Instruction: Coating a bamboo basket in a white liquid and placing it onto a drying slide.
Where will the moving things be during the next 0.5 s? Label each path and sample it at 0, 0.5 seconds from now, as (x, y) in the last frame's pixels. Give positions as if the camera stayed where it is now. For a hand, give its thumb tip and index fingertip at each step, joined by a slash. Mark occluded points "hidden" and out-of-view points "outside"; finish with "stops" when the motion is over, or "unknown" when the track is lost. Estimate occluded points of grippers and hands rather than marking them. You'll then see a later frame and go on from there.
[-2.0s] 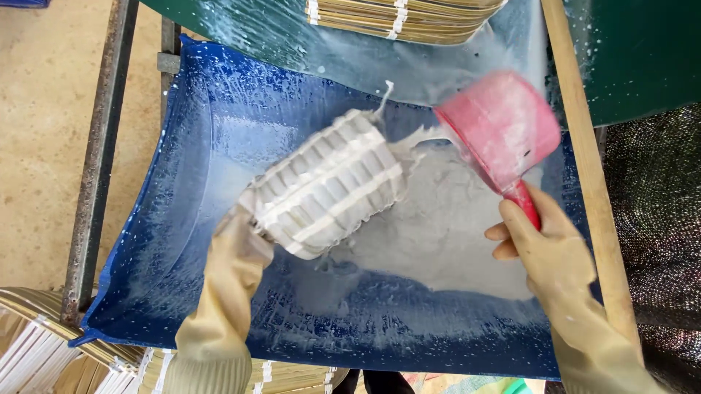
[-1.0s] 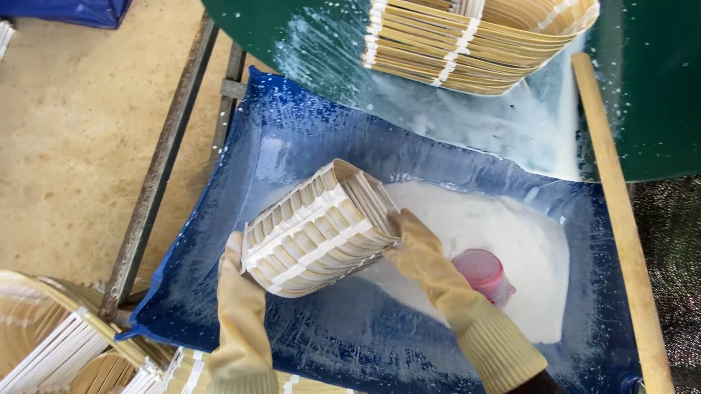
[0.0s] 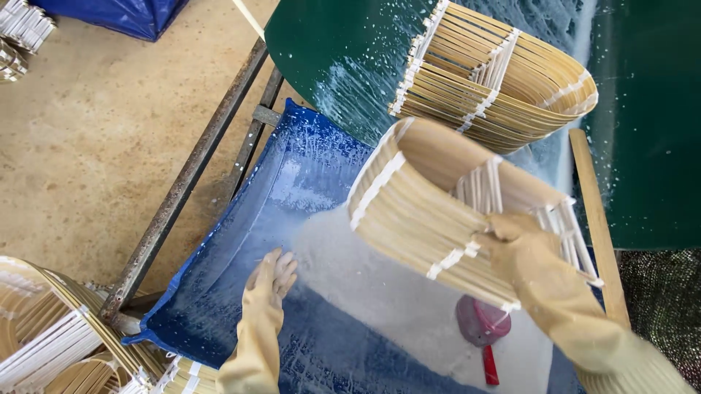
bamboo basket frame bundle: (466, 213) (476, 119)
right hand: (476, 239)/(479, 234) (472, 151)/(474, 149)

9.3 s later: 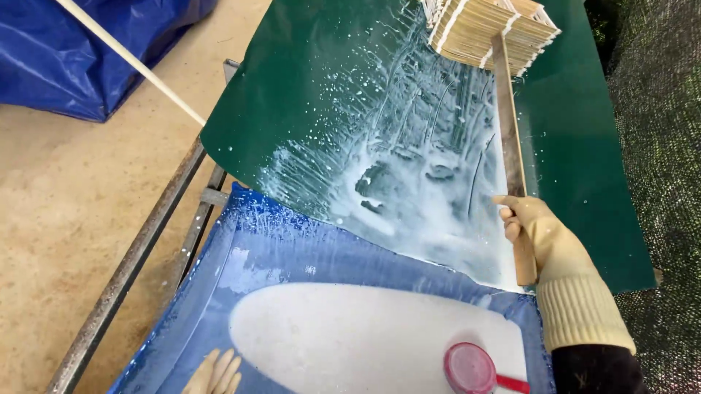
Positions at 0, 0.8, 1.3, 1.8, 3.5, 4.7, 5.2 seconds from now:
bamboo basket frame bundle: (490, 31) (496, 82) stops
long wooden stick: (513, 159) (566, 308) (574, 325) (584, 346) hidden hidden hidden
left hand: (202, 364)/(219, 354) (204, 374)/(222, 366) (206, 363)/(219, 358) (223, 366)/(223, 358) outside/(143, 389) outside outside
right hand: (492, 202)/(501, 213) outside unknown

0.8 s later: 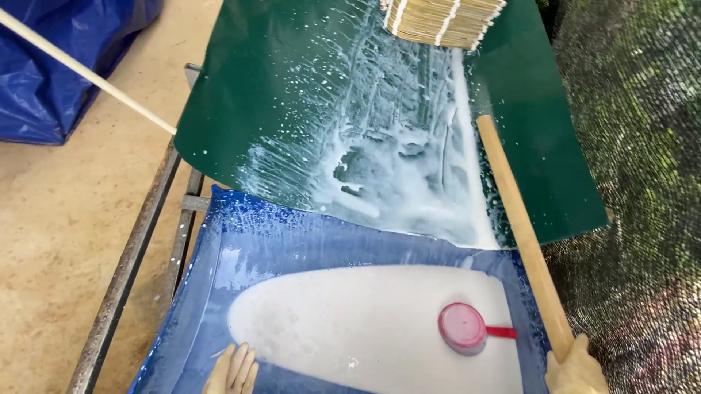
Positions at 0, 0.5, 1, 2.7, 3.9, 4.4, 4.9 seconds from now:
long wooden stick: (526, 241) (532, 253) (539, 266) hidden hidden hidden (499, 355)
left hand: (218, 356)/(234, 348) (219, 351)/(229, 346) (235, 352)/(234, 344) (150, 391)/(165, 371) outside outside outside

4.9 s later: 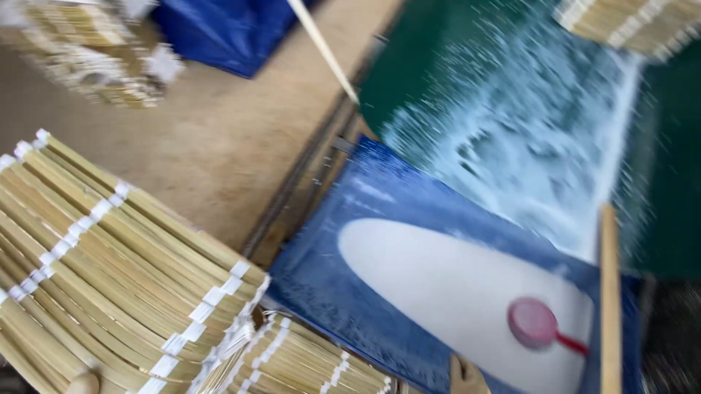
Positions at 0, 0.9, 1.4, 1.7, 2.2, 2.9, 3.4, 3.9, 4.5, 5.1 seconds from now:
bamboo basket frame bundle: (115, 279) (455, 269) (488, 280) (488, 282) (472, 282) (466, 276) (465, 278) (499, 305) (527, 307) (523, 319)
pink plastic scoop: (535, 324) (535, 324) (535, 324) (535, 324) (535, 324) (540, 332) (545, 334) (580, 324) (575, 370) (584, 377)
left hand: (188, 375)/(191, 358) (479, 324)/(479, 323) (425, 260)/(411, 251) (445, 274)/(428, 259) (429, 271)/(422, 269) (419, 262)/(411, 259) (419, 263)/(412, 262) (454, 297)/(448, 302) (455, 278)/(448, 263) (484, 308)/(487, 289)
right hand: (451, 378)/(453, 373) (477, 363)/(474, 361) (487, 357)/(486, 356) (486, 357)/(486, 355) (484, 366)/(484, 358) (573, 344)/(578, 332) (533, 363)/(548, 368) (568, 353)/(583, 361) outside outside

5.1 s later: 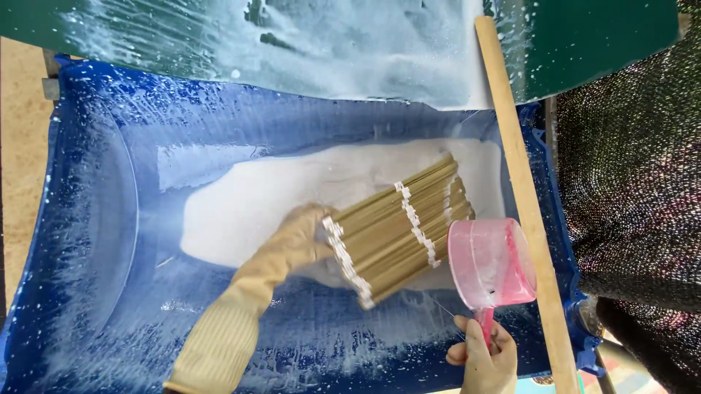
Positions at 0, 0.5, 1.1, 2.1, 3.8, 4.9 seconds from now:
bamboo basket frame bundle: (400, 230) (397, 237) (277, 181) (307, 209) (391, 195) (433, 207)
pink plastic scoop: (491, 264) (501, 265) (499, 263) (472, 262) (484, 244) (463, 263)
left hand: (338, 252)/(337, 215) (370, 288)/(369, 274) (209, 185)/(231, 185) (204, 225)/(218, 221) (328, 214)/(321, 205) (370, 220)/(358, 204)
right hand: (473, 324)/(476, 320) (474, 318)/(474, 314) (474, 313)/(476, 305) (470, 309)/(479, 306) (475, 294)/(479, 286) (464, 322)/(470, 318)

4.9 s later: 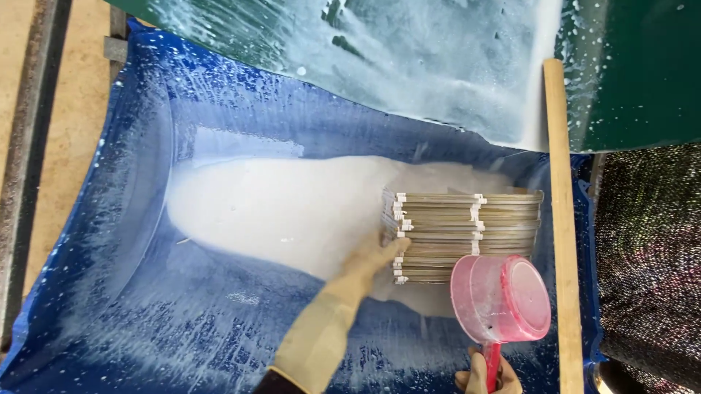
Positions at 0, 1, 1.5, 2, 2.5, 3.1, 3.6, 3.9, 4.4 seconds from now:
bamboo basket frame bundle: (466, 236) (406, 266) (286, 182) (264, 214) (262, 220) (304, 226) (431, 192) (454, 227) (419, 230)
pink plastic scoop: (501, 300) (554, 317) (522, 294) (515, 291) (507, 292) (512, 297) (520, 299) stops
left hand: (407, 239)/(392, 220) (403, 302)/(403, 286) (224, 179)/(245, 173) (134, 209)/(133, 209) (333, 178)/(312, 135) (374, 257)/(370, 240) (392, 236)/(397, 213) (403, 269)/(406, 254) (366, 270)/(372, 254)
right hand: (478, 355)/(482, 352) (496, 359)/(503, 342) (488, 349)/(492, 338) (485, 345)/(485, 337) (481, 348)/(483, 341) (487, 353)/(489, 346) (493, 352)/(491, 348) stops

